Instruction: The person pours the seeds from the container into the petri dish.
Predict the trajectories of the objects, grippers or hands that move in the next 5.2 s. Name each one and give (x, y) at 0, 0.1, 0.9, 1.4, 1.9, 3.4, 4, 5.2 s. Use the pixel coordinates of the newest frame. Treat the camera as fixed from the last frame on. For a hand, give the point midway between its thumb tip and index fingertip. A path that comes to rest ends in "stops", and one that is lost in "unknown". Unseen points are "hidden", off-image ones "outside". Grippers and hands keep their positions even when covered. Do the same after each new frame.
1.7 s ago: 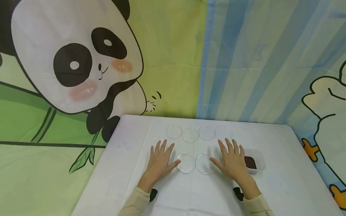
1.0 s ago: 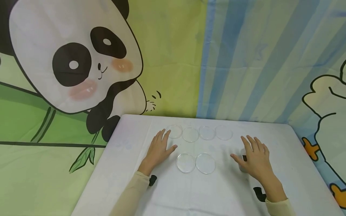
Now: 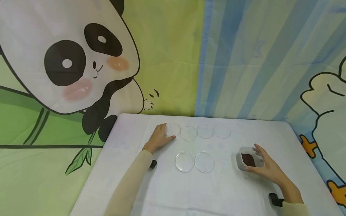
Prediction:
clear plastic seed container: (249, 159) (250, 159) (243, 153) (224, 139) (211, 133) (187, 121) (184, 121) (182, 122)
right hand: (251, 155) (252, 156) (245, 151) (225, 139) (213, 132) (186, 120) (183, 121) (179, 122)

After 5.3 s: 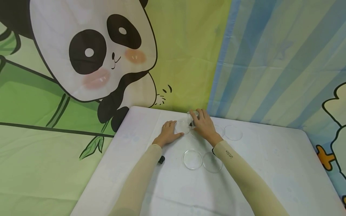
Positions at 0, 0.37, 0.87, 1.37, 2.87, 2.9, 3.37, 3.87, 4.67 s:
clear plastic seed container: (194, 120) (193, 120) (193, 119) (192, 119) (196, 119) (196, 119) (207, 121) (223, 128) (248, 142)
right hand: (190, 120) (190, 119) (190, 119) (189, 118) (195, 117) (196, 117) (206, 119) (225, 127) (252, 141)

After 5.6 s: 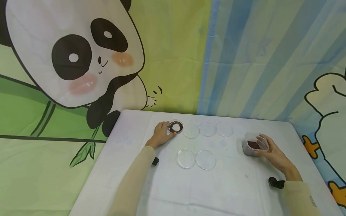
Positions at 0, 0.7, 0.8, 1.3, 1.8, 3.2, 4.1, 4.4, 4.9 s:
right hand: (258, 142) (262, 143) (263, 143) (263, 136) (232, 124) (192, 130) (191, 129) (190, 127) (187, 125)

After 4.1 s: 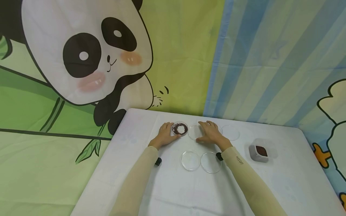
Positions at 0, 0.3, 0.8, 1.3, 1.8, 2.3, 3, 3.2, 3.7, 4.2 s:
clear petri dish lid: (196, 132) (196, 131) (195, 127) (190, 125) (185, 125) (181, 125) (177, 128) (176, 128) stops
right hand: (196, 131) (195, 129) (192, 126) (187, 124) (181, 124) (178, 123) (173, 122) (173, 124) (172, 126) (172, 127)

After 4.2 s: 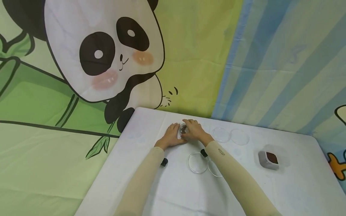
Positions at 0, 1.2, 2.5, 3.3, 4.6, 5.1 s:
clear plastic seed container: (270, 158) (270, 158) (270, 158) (271, 157) (271, 157) (264, 153)
left hand: (181, 133) (192, 139) (202, 149) (215, 135) stops
right hand: (181, 128) (209, 137) (233, 154) (270, 156) (276, 159) (270, 152)

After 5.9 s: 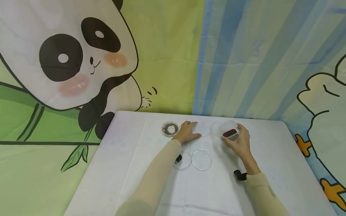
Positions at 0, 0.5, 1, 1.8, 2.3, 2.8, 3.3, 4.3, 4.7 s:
clear plastic seed container: (230, 131) (221, 128) (219, 127) (217, 126) (216, 126) stops
right hand: (231, 132) (221, 127) (218, 127) (215, 126) (214, 126) stops

